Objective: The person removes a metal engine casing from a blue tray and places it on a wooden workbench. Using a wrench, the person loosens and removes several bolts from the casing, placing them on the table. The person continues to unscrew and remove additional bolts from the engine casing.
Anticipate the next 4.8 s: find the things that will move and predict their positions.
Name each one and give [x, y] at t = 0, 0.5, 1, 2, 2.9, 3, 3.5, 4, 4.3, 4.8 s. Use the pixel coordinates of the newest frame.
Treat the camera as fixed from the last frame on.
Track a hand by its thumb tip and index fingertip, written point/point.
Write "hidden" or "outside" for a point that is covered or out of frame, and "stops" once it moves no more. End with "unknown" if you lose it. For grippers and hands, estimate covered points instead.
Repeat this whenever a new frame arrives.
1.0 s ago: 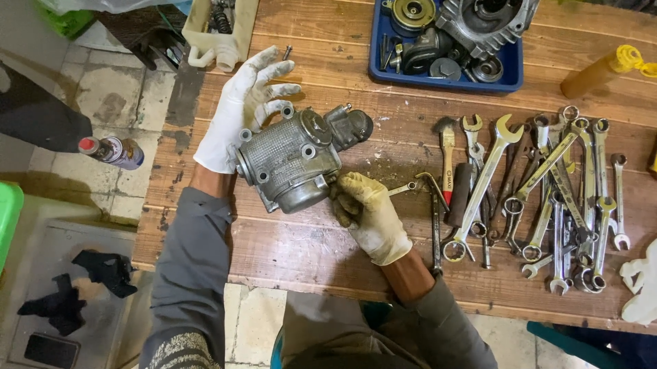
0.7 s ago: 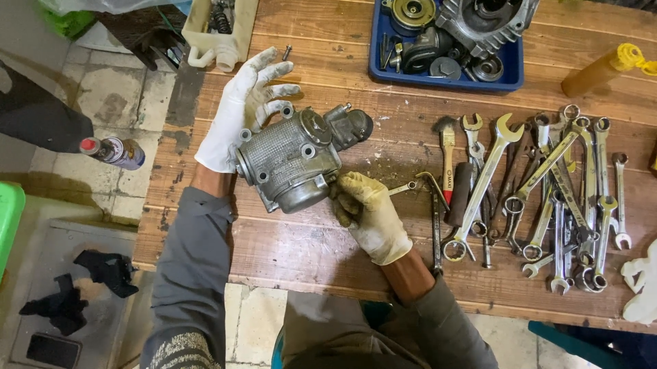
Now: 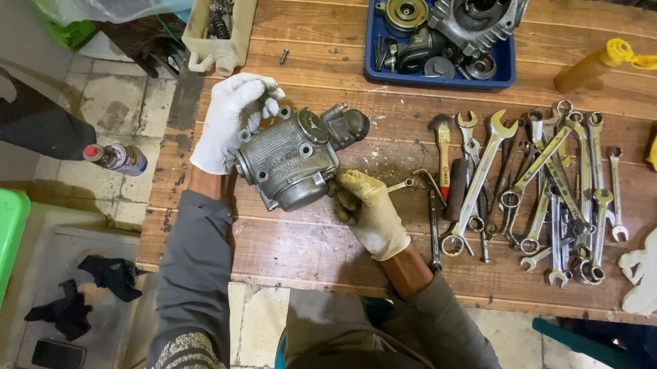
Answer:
left hand: [260, 83]/[268, 80] [245, 68]/[256, 54] [250, 72]/[261, 58] [257, 76]/[267, 65] stops

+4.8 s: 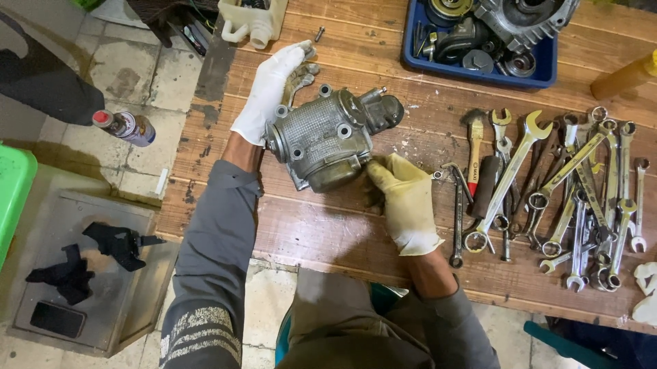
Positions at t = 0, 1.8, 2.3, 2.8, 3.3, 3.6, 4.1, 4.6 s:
right hand: [373, 164]/[365, 174] [345, 352]/[335, 316] [384, 167]/[390, 159] [367, 171]/[372, 177] [376, 163]/[366, 174] [367, 169]/[369, 172] [372, 166]/[368, 177] [380, 163]/[370, 182]

